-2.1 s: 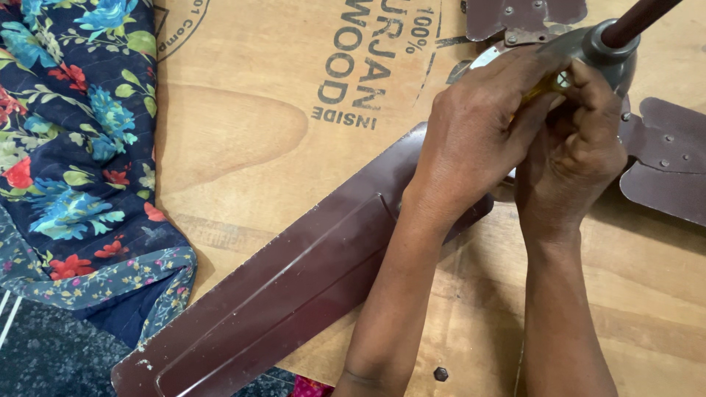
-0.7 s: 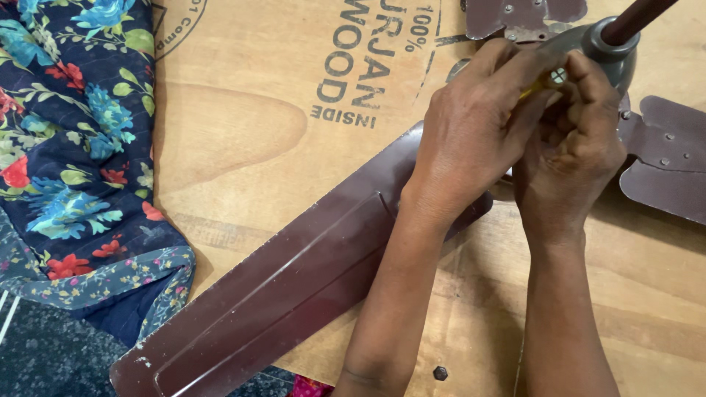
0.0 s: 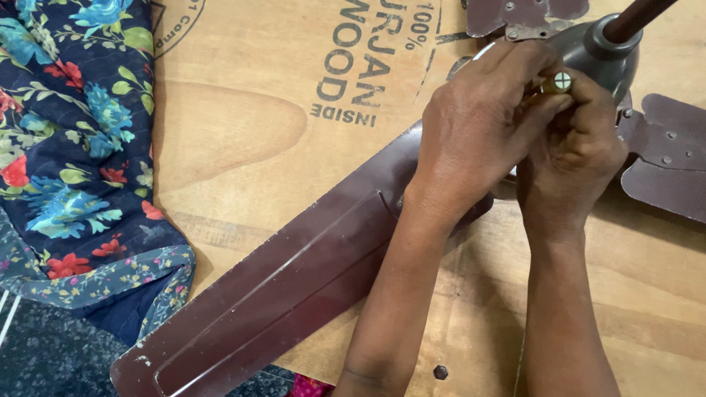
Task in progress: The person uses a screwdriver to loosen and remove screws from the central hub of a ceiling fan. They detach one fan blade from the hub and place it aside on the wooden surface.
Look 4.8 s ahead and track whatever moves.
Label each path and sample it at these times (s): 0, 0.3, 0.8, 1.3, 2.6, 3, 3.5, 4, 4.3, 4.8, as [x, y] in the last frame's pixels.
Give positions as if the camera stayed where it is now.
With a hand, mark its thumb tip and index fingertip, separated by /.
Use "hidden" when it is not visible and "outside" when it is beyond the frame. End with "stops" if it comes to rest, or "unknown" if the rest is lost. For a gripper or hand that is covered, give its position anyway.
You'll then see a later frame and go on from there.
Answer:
left hand: [567, 97]/[548, 60] [558, 101]/[562, 46] [559, 91]/[544, 63] [558, 93]/[564, 51] [570, 98]/[552, 56] [562, 98]/[553, 71] [558, 100]/[561, 67] [554, 113]/[560, 64] [560, 98]/[548, 62] [560, 104]/[562, 55]
right hand: [539, 94]/[545, 90] [540, 95]/[546, 90] [536, 92]/[566, 77] [544, 92]/[553, 87] [540, 94]/[549, 92] [542, 94]/[557, 98] [535, 92]/[558, 101] [543, 94]/[549, 100] [541, 90]/[565, 85] [541, 99]/[562, 96]

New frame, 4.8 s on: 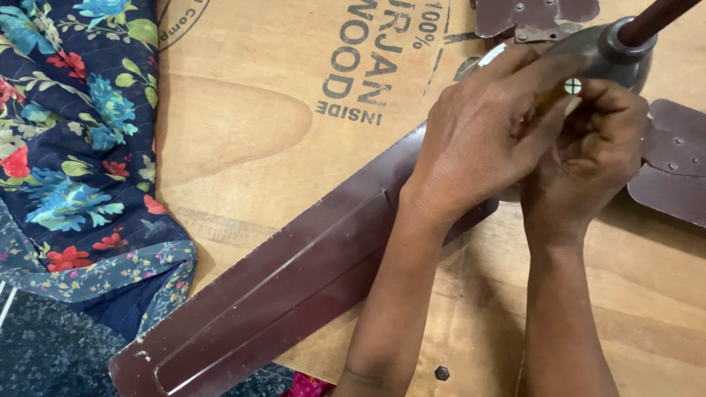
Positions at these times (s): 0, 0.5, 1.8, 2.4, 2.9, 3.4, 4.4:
right hand: [548, 101]/[569, 98] [550, 94]/[561, 96] [545, 105]/[567, 112] [541, 98]/[564, 113] [542, 99]/[564, 106] [540, 97]/[561, 106] [544, 96]/[559, 109]

